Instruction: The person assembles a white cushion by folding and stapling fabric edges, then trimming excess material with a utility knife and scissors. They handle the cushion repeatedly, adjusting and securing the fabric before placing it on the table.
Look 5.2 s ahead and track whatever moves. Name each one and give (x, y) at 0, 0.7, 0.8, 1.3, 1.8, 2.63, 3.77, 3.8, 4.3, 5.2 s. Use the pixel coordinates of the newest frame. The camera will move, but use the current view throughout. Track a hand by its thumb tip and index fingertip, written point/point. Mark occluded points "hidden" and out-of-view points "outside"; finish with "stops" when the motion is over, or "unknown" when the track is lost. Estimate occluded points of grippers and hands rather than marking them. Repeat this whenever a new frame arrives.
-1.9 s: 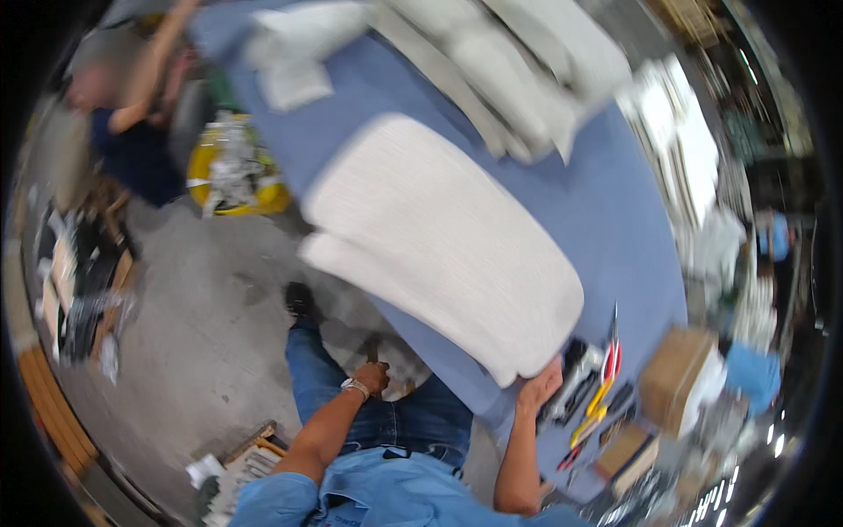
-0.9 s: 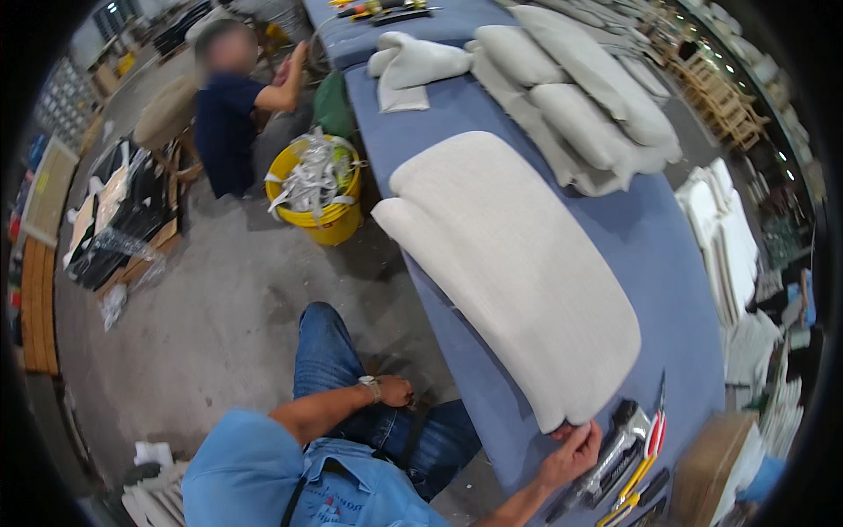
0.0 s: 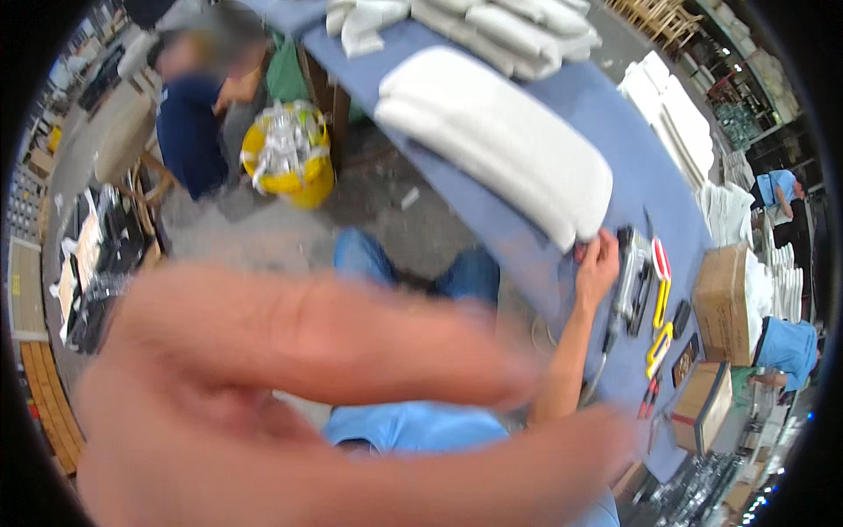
white fabric-covered cushion: (501, 142) (501, 142) (520, 149) (531, 133) (520, 144) (532, 131) (519, 144) (518, 142) (518, 131) (529, 151)
left hand: (520, 454)/(600, 473) (417, 86)/(422, 80) (432, 92)/(438, 84) (445, 84)/(444, 75) (418, 119)/(421, 94) (429, 104)/(434, 89) (413, 95)/(411, 88) (413, 95)/(411, 87) (425, 98)/(422, 85) (412, 110)/(407, 96)
right hand: (594, 239)/(596, 231) (442, 156)/(450, 124) (427, 137)/(426, 110) (461, 64)/(474, 75) (429, 91)/(438, 98) (436, 104)/(432, 89) (428, 98)/(423, 86) (428, 98)/(424, 85) (433, 95)/(423, 79) (417, 109)/(415, 91)

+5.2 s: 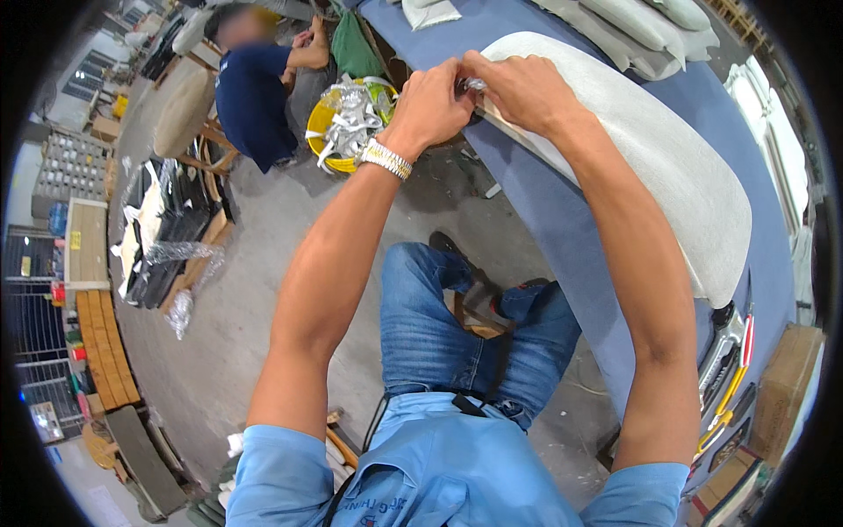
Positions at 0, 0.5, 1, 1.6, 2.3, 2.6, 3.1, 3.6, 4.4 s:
white fabric-covered cushion: (626, 158) (628, 155) (698, 177) (706, 142) (704, 149) (697, 142) (694, 132) (704, 144) (700, 138)
left hand: (472, 92)/(465, 72) (493, 150)/(491, 107) (562, 163)/(566, 105) (568, 134)/(554, 80) (575, 154)/(572, 93) (566, 154)/(562, 102) (558, 153)/(558, 105) (549, 161)/(566, 105) (474, 125)/(487, 78)
right hand: (479, 91)/(475, 66) (519, 142)/(495, 94) (624, 146)/(600, 83) (615, 121)/(618, 102) (626, 146)/(633, 135) (613, 163)/(622, 159) (617, 107)/(620, 103) (596, 79)/(597, 84) (679, 172)/(684, 145)

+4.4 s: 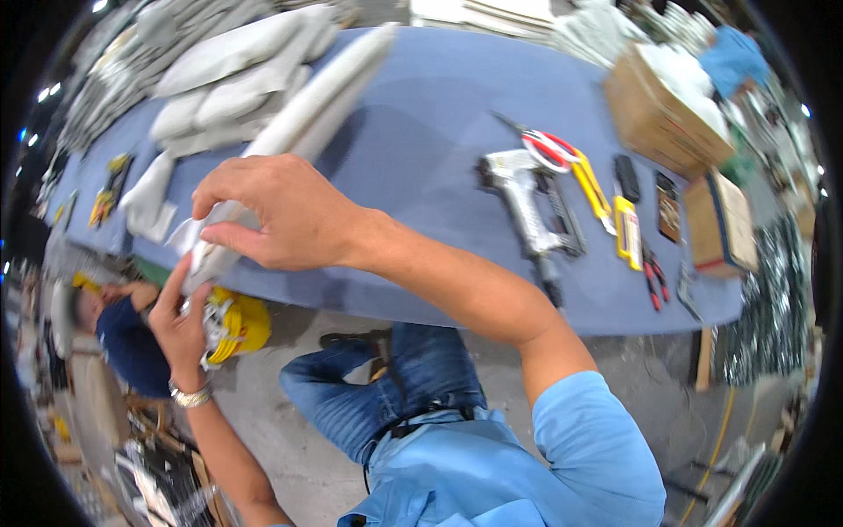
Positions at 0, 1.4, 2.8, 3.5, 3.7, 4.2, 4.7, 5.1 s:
white fabric-covered cushion: (290, 138) (275, 167) (269, 170) (263, 172) (268, 169) (266, 171) (259, 184) (267, 199)
red and white handled scissors: (540, 144) (278, 242) (273, 230) (271, 229) (275, 229) (319, 193) (528, 125) (528, 138)
left hand: (204, 287)/(186, 258) (232, 291)/(210, 255) (232, 287)/(211, 250) (230, 285)/(208, 252) (233, 288)/(210, 254) (228, 285)/(194, 245) (217, 259)/(201, 218) (209, 254)/(197, 222)
right hand: (219, 232)/(216, 211) (314, 287)/(304, 222) (307, 264)/(286, 205) (292, 269)/(284, 220) (294, 263)/(282, 222) (348, 222)/(315, 177) (549, 129)/(532, 103) (229, 255)/(183, 241)

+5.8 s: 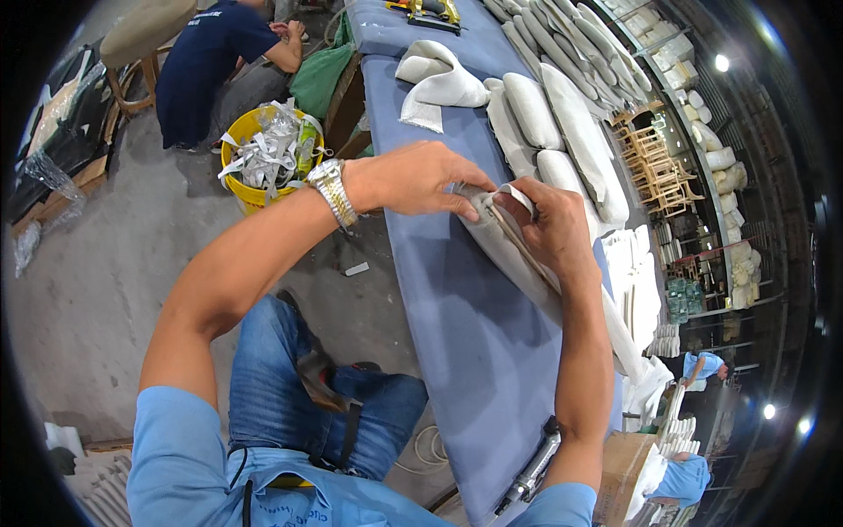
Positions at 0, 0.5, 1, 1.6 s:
white fabric-covered cushion: (553, 274) (545, 285) (541, 301) (526, 304)
left hand: (473, 222)/(489, 188) (457, 228)/(473, 194) (431, 256)/(453, 213) (429, 242)/(426, 212)
right hand: (499, 202)/(508, 195) (489, 210)/(500, 201) (464, 233)/(473, 215) (447, 235)/(459, 218)

